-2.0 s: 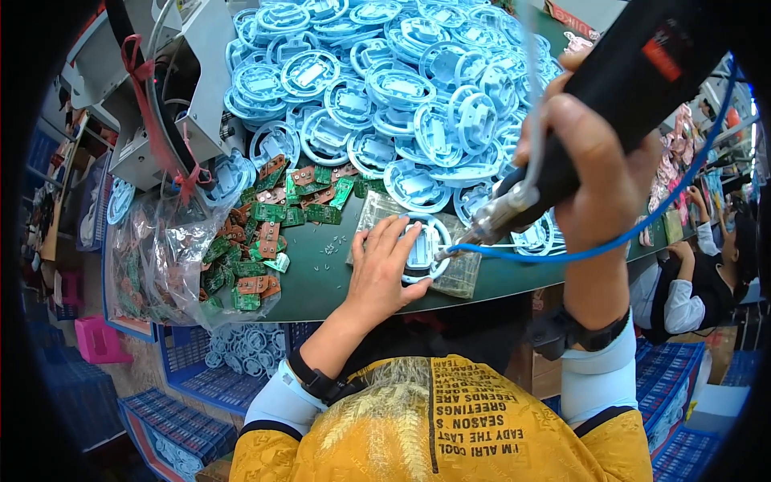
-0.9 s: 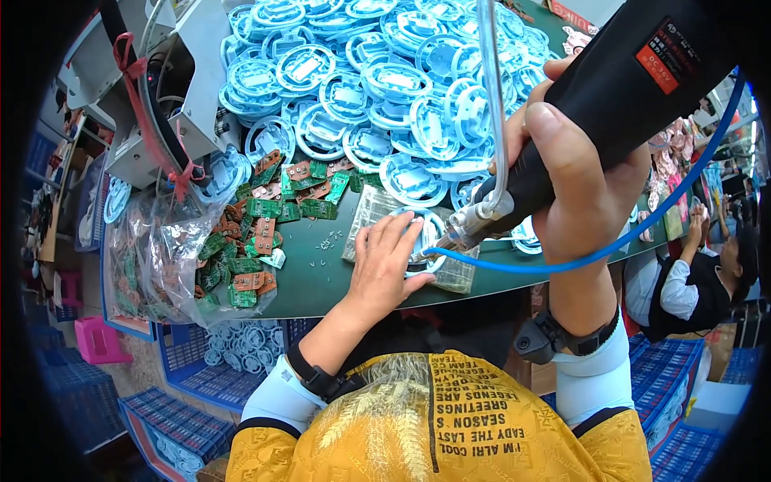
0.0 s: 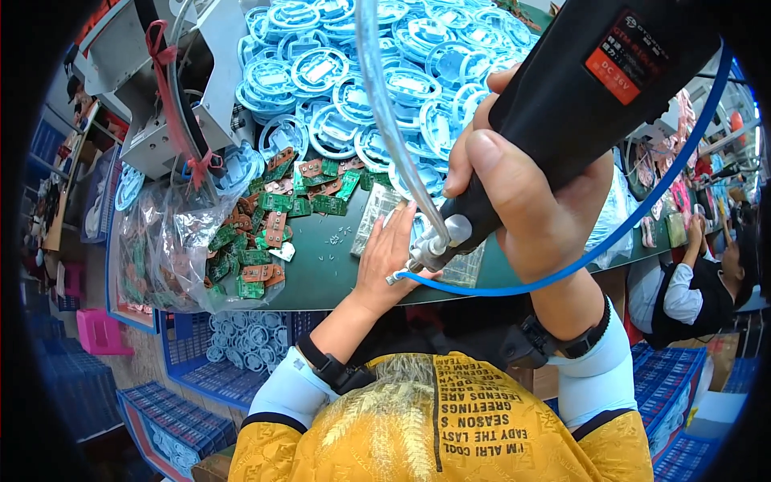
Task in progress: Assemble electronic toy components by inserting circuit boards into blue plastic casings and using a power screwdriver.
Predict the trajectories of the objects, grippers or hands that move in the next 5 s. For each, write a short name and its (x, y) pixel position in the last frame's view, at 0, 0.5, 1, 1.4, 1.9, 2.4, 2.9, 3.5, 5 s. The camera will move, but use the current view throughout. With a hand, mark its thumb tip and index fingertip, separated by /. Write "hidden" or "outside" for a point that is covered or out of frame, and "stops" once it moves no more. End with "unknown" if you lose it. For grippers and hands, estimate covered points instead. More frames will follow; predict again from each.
black power screwdriver: (560, 120) (557, 124) (508, 118) (604, 99) (571, 114) (545, 96) (585, 75) stops
round blue casing with stick attached: (422, 235) (420, 237) (413, 236) (408, 236) (408, 237) (406, 235) (406, 245) (365, 264) (267, 391)
left hand: (439, 277)/(411, 207) (440, 269)/(416, 215) (433, 277)/(414, 211) (432, 275)/(440, 245) (433, 273)/(441, 259) (428, 270)/(438, 255) (410, 264)/(403, 217) (358, 290)/(354, 256) (260, 403)/(272, 394)
right hand: (479, 143)/(492, 75) (475, 148)/(490, 84) (453, 149)/(477, 91) (575, 82)/(577, 48) (527, 109)/(538, 75) (515, 102)/(534, 78) (609, 107)/(631, 91) (579, 272)/(581, 263) (422, 271)/(404, 243)

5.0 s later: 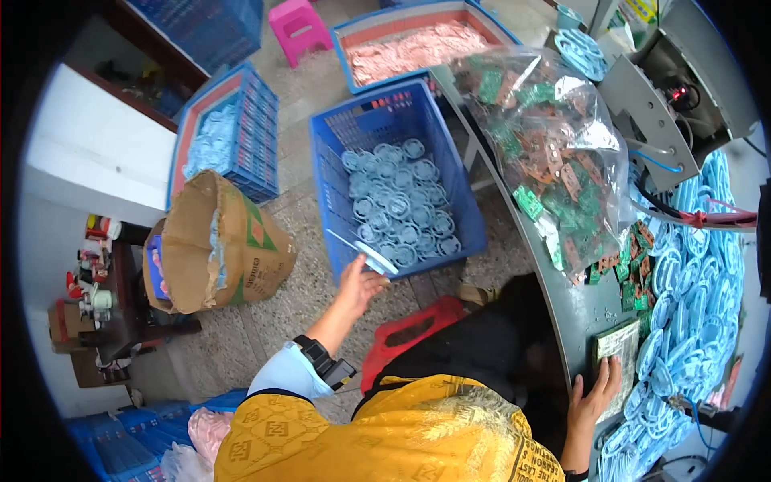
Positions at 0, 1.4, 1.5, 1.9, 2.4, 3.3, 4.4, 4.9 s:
round blue casing with stick attached: (375, 257) (369, 227) (371, 231) (367, 269) hidden hidden hidden hidden
left hand: (359, 255)/(368, 260) (350, 222)/(368, 230) (352, 225)/(369, 233) (359, 255)/(360, 268) (450, 269)/(438, 272) (569, 371)/(590, 369) (573, 355)/(590, 362) (558, 374)/(577, 381)
right hand: (582, 378)/(606, 358) (595, 371)/(620, 353) (595, 371)/(620, 353) (589, 373)/(615, 352) (583, 352)/(602, 343) (455, 446)/(459, 448) (426, 426)/(424, 422) (425, 420)/(424, 419)

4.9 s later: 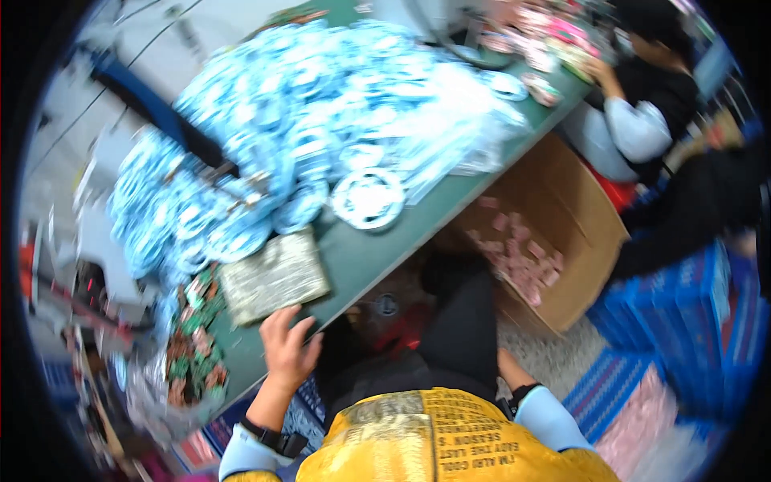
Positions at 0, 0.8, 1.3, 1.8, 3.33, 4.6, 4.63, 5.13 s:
round blue plastic casing: (369, 199) (369, 199) (360, 229) (299, 289) (292, 290) (288, 298) stops
small brown circuit board: hidden hidden hidden hidden (252, 314) (284, 298) stops
left hand: (314, 338)/(307, 321) (312, 340)/(305, 321) (314, 336)/(277, 303) (228, 318)/(215, 297) (256, 319)/(250, 311) (290, 317)/(280, 295) (291, 319)/(281, 295) (311, 328)/(282, 294)
right hand: (481, 359)/(485, 354) (447, 235)/(428, 209) (398, 244)/(382, 230) (334, 304)/(313, 286) (332, 299)/(311, 291) (378, 247)/(357, 231) (403, 228)/(382, 209) (359, 236)/(347, 231)

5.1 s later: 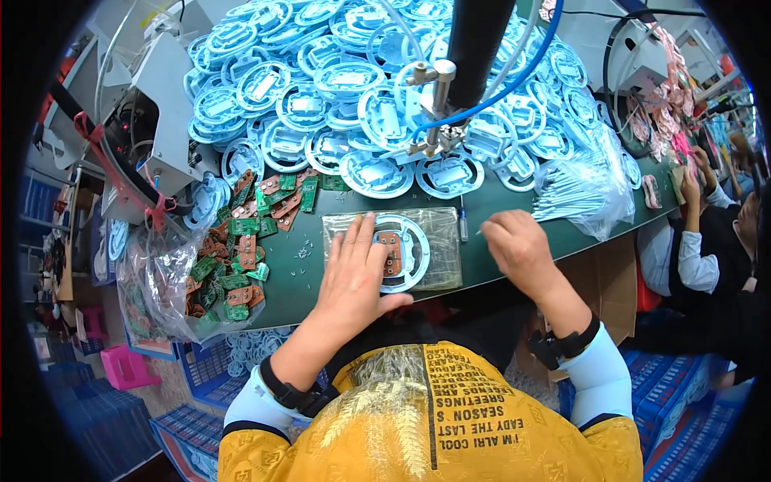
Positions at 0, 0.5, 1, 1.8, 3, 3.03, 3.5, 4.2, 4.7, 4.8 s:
black power screwdriver: (477, 46) (477, 46) (477, 46) (477, 46) (479, 14) (480, 5) (418, 101) (466, 128) (397, 126) (384, 122)
thin light blue plastic stick: (481, 233) (471, 254) (469, 253) (461, 249) (464, 249) (463, 251) stops
left hand: (397, 294)/(391, 249) (406, 292)/(389, 249) (407, 292)/(390, 249) (406, 292)/(391, 244) (409, 294)/(391, 248) (410, 294)/(392, 249) (413, 278)/(395, 246) (396, 260)/(392, 249) stops
right hand: (495, 237)/(491, 228) (446, 260)/(435, 249) (450, 256)/(441, 249) (448, 253)/(447, 245) (480, 14)/outside (475, 9)/outside (436, 49)/outside (504, 50)/outside (423, 75)/outside (405, 93)/(405, 12)

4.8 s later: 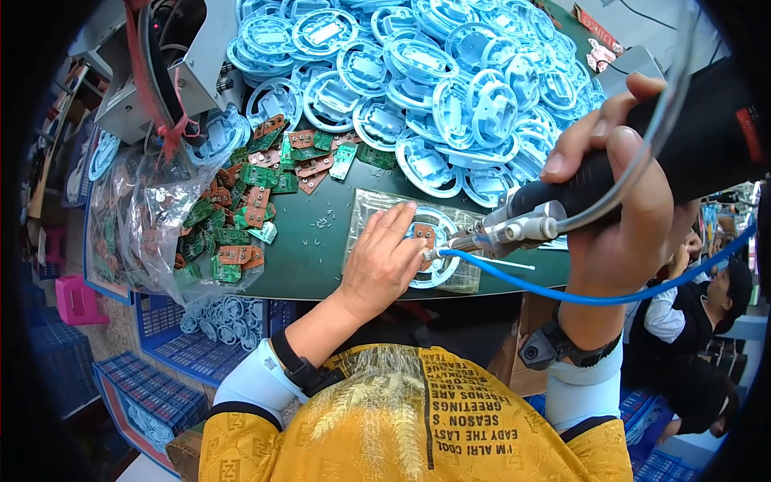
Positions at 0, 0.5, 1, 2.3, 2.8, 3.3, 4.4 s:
black power screwdriver: (626, 166) (622, 163) (647, 142) (573, 88) (635, 153) (635, 173) (630, 162)
thin light blue plastic stick: (484, 259) (482, 259) (489, 258) (487, 254) (497, 234) hidden hidden
left hand: (419, 255)/(418, 242) (416, 255)/(419, 240) (414, 248)/(408, 236) (407, 288)/(417, 257) (413, 277)/(410, 259) (413, 273)/(421, 250) (423, 275)/(424, 244)
right hand: (633, 149)/(618, 70) (608, 139)/(604, 77) (647, 130)/(635, 51) (532, 86)/(551, 37) (617, 155)/(621, 81) (596, 175)/(608, 110) (596, 173)/(613, 110)

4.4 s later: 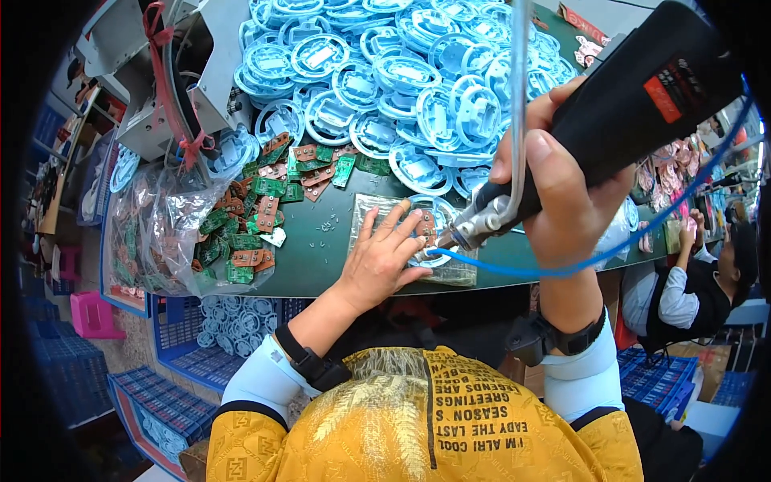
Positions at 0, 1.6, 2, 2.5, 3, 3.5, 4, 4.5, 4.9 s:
black power screwdriver: (593, 133) (590, 9) stops
round blue plastic casing: (426, 231) (417, 241) (417, 242) (412, 249) (433, 236) stops
small brown circuit board: (424, 228) (416, 240) (415, 241) (410, 246) (431, 236) stops
heap of blue plastic casings: (410, 82) (462, 74) (475, 69) (444, 75) (483, 74) (452, 66) (456, 61) (428, 59) (430, 63)
left hand: (423, 272)/(422, 242) (400, 265)/(402, 226) (400, 268)/(400, 226) (406, 281)/(396, 239) (402, 251)/(381, 198) (401, 156)/(396, 115) (398, 165)/(382, 103) (388, 185)/(371, 121) (387, 198)/(371, 137)
right hand: (535, 134)/(547, 80) (462, 101)/(493, 75) (526, 66)/(534, 58) (522, 53)/(531, 47) (576, 108)/(591, 101) (497, 127)/(526, 102) (582, 100)/(598, 99) (492, 55)/(510, 51) (529, 35)/(540, 35)

